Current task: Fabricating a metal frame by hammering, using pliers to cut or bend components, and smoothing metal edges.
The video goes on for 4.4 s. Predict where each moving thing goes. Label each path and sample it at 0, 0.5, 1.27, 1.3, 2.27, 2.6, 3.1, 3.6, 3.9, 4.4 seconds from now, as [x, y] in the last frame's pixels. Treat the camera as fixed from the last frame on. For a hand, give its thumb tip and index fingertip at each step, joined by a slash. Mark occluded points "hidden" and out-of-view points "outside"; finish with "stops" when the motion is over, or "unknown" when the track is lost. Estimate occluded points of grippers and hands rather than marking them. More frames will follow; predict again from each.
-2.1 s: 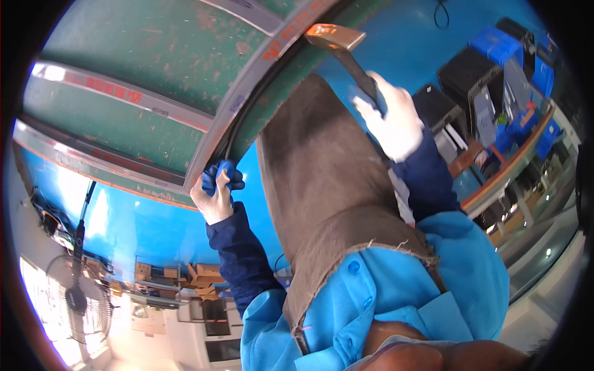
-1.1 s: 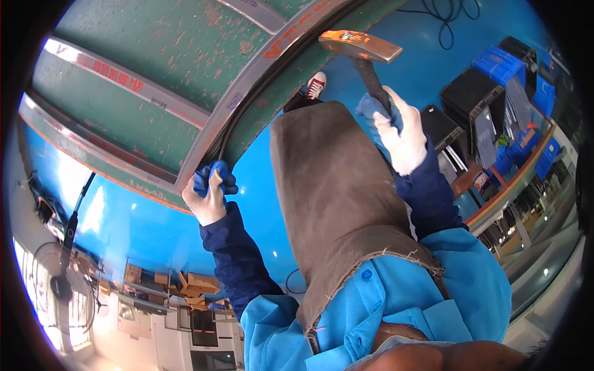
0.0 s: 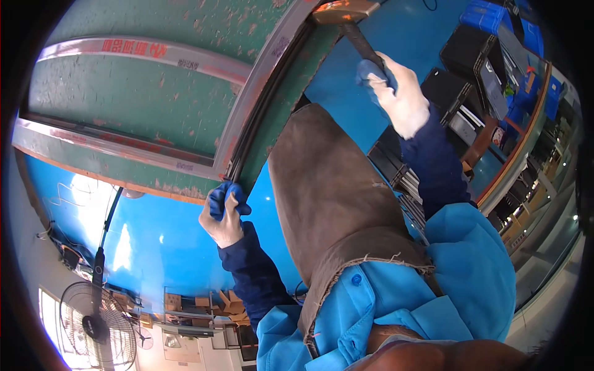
hammer with orange and black handle: [367, 51] [356, 63] [324, 72] [338, 71] [450, 47] [478, 46] [519, 41] [508, 8] hidden hidden
black rubber sealing strip: [267, 97] [278, 76] [334, 10] stops
left hand: [235, 193]/[234, 192] [232, 189]/[232, 190] [210, 188]/[193, 184] [198, 187]/[178, 185] [203, 112]/[181, 120] [372, 143]/[327, 137] unknown
right hand: [373, 86]/[364, 69] [360, 99]/[367, 84] [325, 110]/[324, 97] [329, 106]/[327, 95] [354, 39]/[338, 42] [463, 40]/[446, 40] unknown

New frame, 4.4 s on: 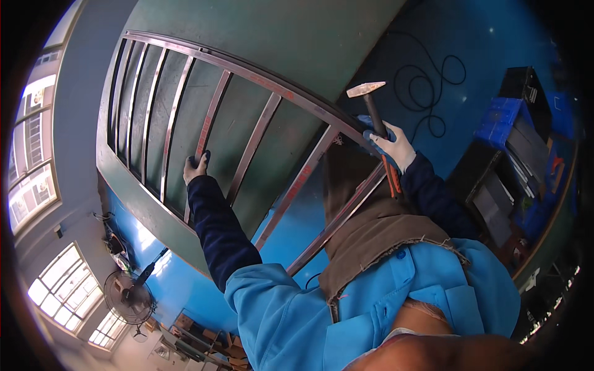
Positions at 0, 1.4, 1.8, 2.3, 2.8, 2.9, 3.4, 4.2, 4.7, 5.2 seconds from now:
hammer with orange and black handle: [377, 122] outside outside outside outside outside outside outside [362, 4] [354, 41]
metal frame with crossbars: [209, 121] [274, 124] [287, 151] [312, 152] [307, 158] [308, 161] [317, 156] [308, 142] [286, 129] [281, 131]
black rubber sealing strip: [269, 76] [269, 76] [349, 88] [371, 97] [371, 104] [372, 108] [375, 115] [375, 79] [350, 66] [348, 66]
left hand: [207, 155]/[195, 159] [405, 128]/[387, 137] [444, 122]/[426, 123] [422, 113]/[413, 113] [415, 158]/[414, 154] [421, 168]/[420, 165] [427, 184]/[419, 186] [410, 116]/[410, 111] [398, 93]/[391, 89] [392, 90]/[388, 85]
right hand: [373, 139]/[372, 128] [377, 78]/[369, 75] [362, 93]/[360, 98] [355, 92]/[359, 96] [366, 97]/[361, 100] [378, 106]/[373, 109] [360, 102]/[357, 107] outside [375, 12]/[354, 7] [376, 45]/[351, 38]

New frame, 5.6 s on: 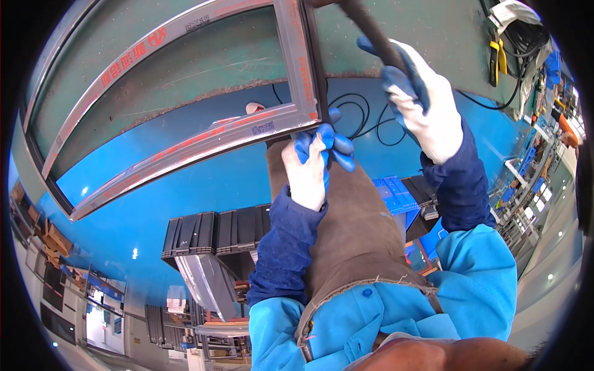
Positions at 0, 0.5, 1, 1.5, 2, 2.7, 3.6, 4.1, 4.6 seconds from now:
hammer with orange and black handle: [379, 42] [380, 72] [370, 131] [368, 109] [396, 87] [368, 91] [377, 153] [362, 163] [356, 159]
metal frame with crossbars: [139, 51] [130, 66] [136, 79] [133, 77] [134, 80] [133, 86] [135, 91] [133, 91] [129, 92]
black rubber sealing strip: [317, 60] [320, 76] [314, 75] [315, 93] [313, 86] [314, 86] [314, 103] [313, 94] [311, 118]
left hand: [325, 128]/[333, 118] [323, 131]/[327, 124] [319, 138]/[328, 135] [317, 140]/[324, 132] [319, 142]/[328, 136] [317, 146]/[325, 139] [317, 153]/[325, 143] [319, 159]/[330, 146] [316, 148]/[332, 144]
right hand: [390, 97]/[377, 52] [387, 130]/[382, 91] [381, 169]/[376, 144] [382, 136]/[382, 114] [396, 125]/[385, 104] [370, 139]/[366, 115] [364, 186]/[369, 169] [378, 187]/[376, 167] [374, 183]/[377, 159]

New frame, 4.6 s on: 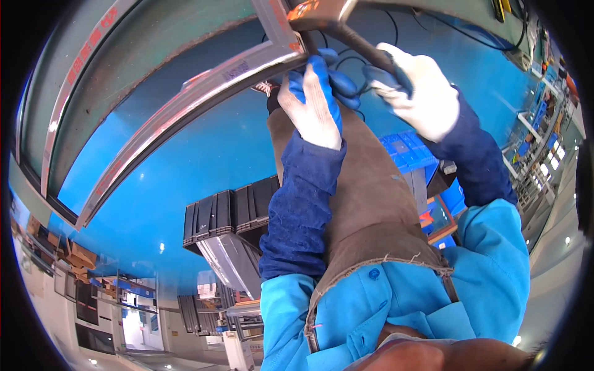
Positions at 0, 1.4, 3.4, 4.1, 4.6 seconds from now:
black rubber sealing strip: [304, 37] outside outside [313, 54] [321, 54]
large metal scissors: hidden hidden [469, 118] [334, 136] [316, 130]
left hand: [313, 58]/[334, 58] [220, 131]/[205, 96] [292, 92]/[311, 16] [362, 85]/[363, 85] [377, 83]/[374, 79]

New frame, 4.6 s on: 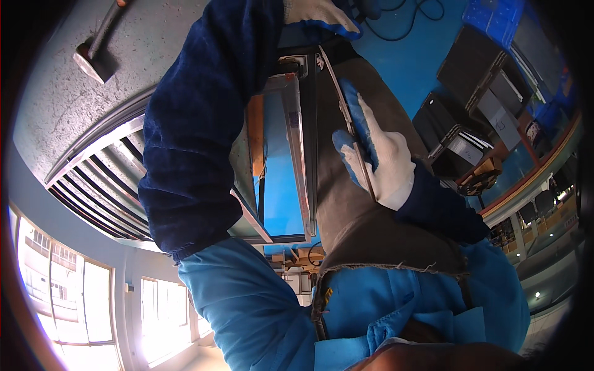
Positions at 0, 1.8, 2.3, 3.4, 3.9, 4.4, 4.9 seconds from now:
black rubber sealing strip: [308, 49] [320, 50] [322, 44] [325, 33] [334, 31] [332, 31] [342, 32]
left hand: [339, 54]/[339, 44] [351, 16]/[362, 9] [351, 9]/[363, 5] [337, 10]/outside [359, 24]/[366, 18] [361, 31]/[366, 21] [341, 23]/[343, 15]

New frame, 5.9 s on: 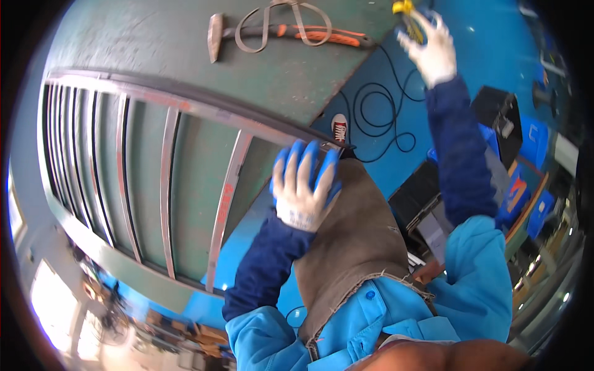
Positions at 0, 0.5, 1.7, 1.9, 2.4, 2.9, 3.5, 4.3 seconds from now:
hammer with orange and black handle: [271, 32] [271, 32] [271, 32] [271, 32] [271, 32] [271, 32] [405, 54] [400, 138]
metal frame with crossbars: [125, 172] [165, 205] [195, 204] [194, 194] [196, 192] [202, 191] [194, 187] [193, 193]
black rubber sealing strip: [223, 100] [223, 100] [322, 115] stops
yellow and black cutting pliers: [405, 11] [428, 18] stops
left hand: [334, 184]/[334, 156] [285, 215]/[278, 211] [320, 186]/[322, 178] [317, 183]/[320, 173] [322, 178]/[332, 172] [328, 185]/[334, 167] [328, 170]/[332, 160] [323, 177]/[330, 168]
right hand: [402, 36]/[411, 13] [372, 152]/[354, 123] [355, 129]/[340, 117] [361, 124]/[345, 113] [359, 135]/[349, 124] [353, 122]/[341, 104] [352, 34]/[335, 16] [407, 155]/[400, 133]

